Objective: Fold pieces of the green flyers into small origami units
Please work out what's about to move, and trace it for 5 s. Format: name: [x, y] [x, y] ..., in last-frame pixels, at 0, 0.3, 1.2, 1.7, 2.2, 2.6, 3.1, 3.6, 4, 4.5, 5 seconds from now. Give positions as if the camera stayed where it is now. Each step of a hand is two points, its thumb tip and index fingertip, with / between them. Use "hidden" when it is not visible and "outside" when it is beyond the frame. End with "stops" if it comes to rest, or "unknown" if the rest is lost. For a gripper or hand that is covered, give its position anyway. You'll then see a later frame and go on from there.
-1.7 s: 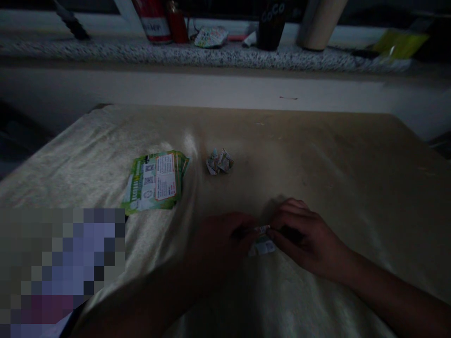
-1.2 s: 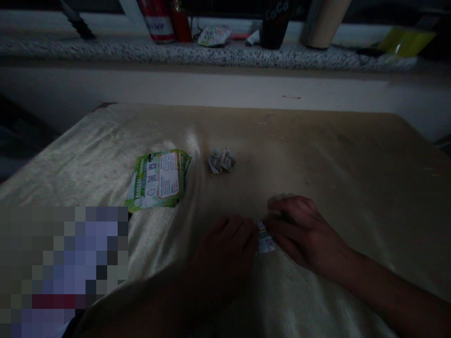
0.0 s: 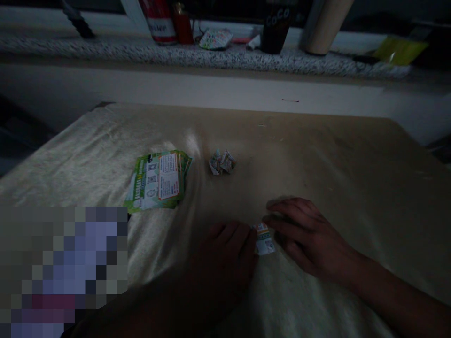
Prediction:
small folded flyer piece: [264, 239] [263, 239] [256, 239] [255, 240] [258, 237] [260, 239] [262, 237] [258, 241] [263, 240] [270, 254] [271, 253]
left hand: [253, 251]/[260, 239] [252, 250]/[259, 239] [253, 248]/[259, 239] [248, 234]/[249, 236] [250, 244]/[254, 240] [251, 247]/[258, 236] [248, 246]/[261, 239] [256, 247]/[260, 234] [261, 247]/[251, 258] [267, 271]/[262, 282] [268, 268]/[256, 278]
right hand: [285, 237]/[267, 224] [279, 239]/[265, 228] [265, 252]/[259, 250] [265, 253]/[261, 255] [262, 253]/[260, 242] [268, 249]/[262, 233] [277, 226]/[272, 226] [271, 242]/[268, 239] [271, 243]/[271, 245] [276, 244]/[264, 242] [283, 243]/[275, 236]

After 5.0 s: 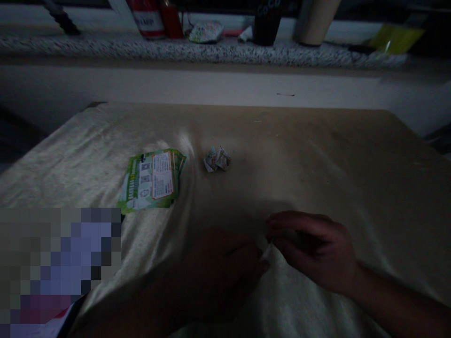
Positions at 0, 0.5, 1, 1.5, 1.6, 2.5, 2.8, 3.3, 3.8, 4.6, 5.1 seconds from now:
small folded flyer piece: [266, 250] [261, 238] [266, 238] [260, 226] [260, 230] [262, 230] [262, 227] [260, 223] [258, 221] [259, 223] [259, 228]
left hand: [262, 265]/[252, 275] [256, 242]/[248, 261] [263, 252]/[254, 267] [259, 235]/[259, 237] [253, 228]/[252, 227] [259, 241]/[258, 237] [260, 235]/[258, 235] [252, 229]/[249, 233] [242, 223]/[247, 223] [246, 219]/[244, 221] [247, 218]/[243, 223]
right hand: [278, 239]/[269, 232] [278, 254]/[275, 264] [274, 236]/[279, 243] [272, 229]/[278, 214] [272, 228]/[277, 213] [272, 245]/[265, 237] [274, 237]/[267, 231] [275, 230]/[267, 223] [273, 228]/[267, 224] [270, 217]/[272, 220] [270, 218]/[272, 225]

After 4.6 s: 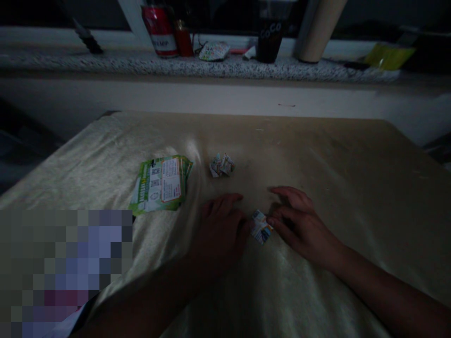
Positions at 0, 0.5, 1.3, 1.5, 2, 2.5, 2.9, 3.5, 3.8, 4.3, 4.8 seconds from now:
small folded flyer piece: [261, 227] [261, 231] [261, 237] [261, 237] [261, 237] [261, 239] [262, 239] [264, 238] [264, 238] [260, 236] [265, 222]
left hand: [248, 222]/[247, 225] [249, 222]/[245, 226] [250, 227]/[245, 232] [250, 227]/[244, 232] [250, 228]/[257, 221] [252, 233]/[258, 223] [253, 234]/[258, 223] [253, 234]/[258, 222] [254, 231]/[258, 224] [257, 231]/[257, 231] [259, 226]/[260, 220]
right hand: [272, 221]/[274, 224] [271, 222]/[273, 229] [271, 228]/[276, 237] [271, 227]/[276, 238] [271, 227]/[276, 237] [267, 230]/[277, 237] [265, 230]/[275, 235] [278, 229]/[280, 235] [274, 237]/[272, 233] [270, 231]/[270, 231] [277, 230]/[279, 226]

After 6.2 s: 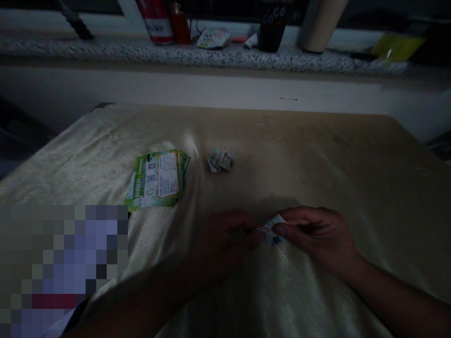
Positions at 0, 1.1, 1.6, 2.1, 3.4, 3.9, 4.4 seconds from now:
left hand: [264, 236]/[262, 239] [263, 244]/[264, 244] [263, 239]/[262, 243] [264, 237]/[261, 243] [253, 225]/[250, 229] [257, 222]/[255, 227] [261, 228]/[258, 234]
right hand: [276, 230]/[274, 225] [272, 242]/[270, 235] [272, 241]/[271, 231] [272, 240]/[275, 230] [276, 232]/[275, 234] [272, 240]/[269, 233] [273, 242]/[270, 240]

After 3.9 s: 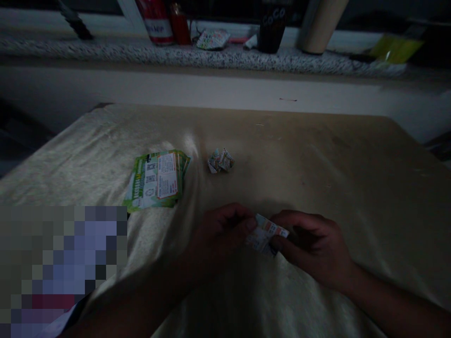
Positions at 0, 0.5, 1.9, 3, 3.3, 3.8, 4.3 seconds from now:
small folded flyer piece: [266, 234] [269, 234] [271, 231] [275, 225] [270, 217] [268, 214] [267, 223]
left hand: [257, 223]/[255, 228] [260, 229]/[257, 235] [252, 229]/[252, 238] [260, 233]/[263, 247] [254, 226]/[260, 232] [254, 226]/[255, 235] [251, 233]/[259, 225]
right hand: [271, 241]/[269, 234] [272, 243]/[269, 241] [275, 244]/[272, 242] [270, 242]/[268, 241] [273, 231]/[277, 237] [275, 226]/[278, 234] [278, 232]/[275, 226]

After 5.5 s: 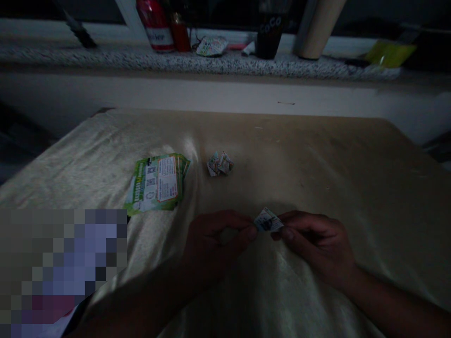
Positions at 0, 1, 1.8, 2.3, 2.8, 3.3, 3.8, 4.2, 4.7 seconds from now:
small folded flyer piece: [268, 222] [270, 232] [270, 237] [268, 239] [272, 235] [266, 240] [271, 244] stops
left hand: [253, 229]/[257, 233] [260, 241]/[257, 250] [261, 245]/[274, 240] [260, 246]/[277, 229] [261, 245]/[275, 235] [261, 244]/[271, 239] [265, 250]/[270, 251] [268, 250]/[264, 257] [264, 248]/[266, 253]
right hand: [281, 234]/[279, 236] [276, 238]/[292, 254] [276, 238]/[293, 256] [274, 239]/[290, 253] [276, 240]/[281, 233] [277, 246]/[272, 238] [276, 250]/[271, 245] [277, 252]/[277, 249] [279, 249]/[278, 248]

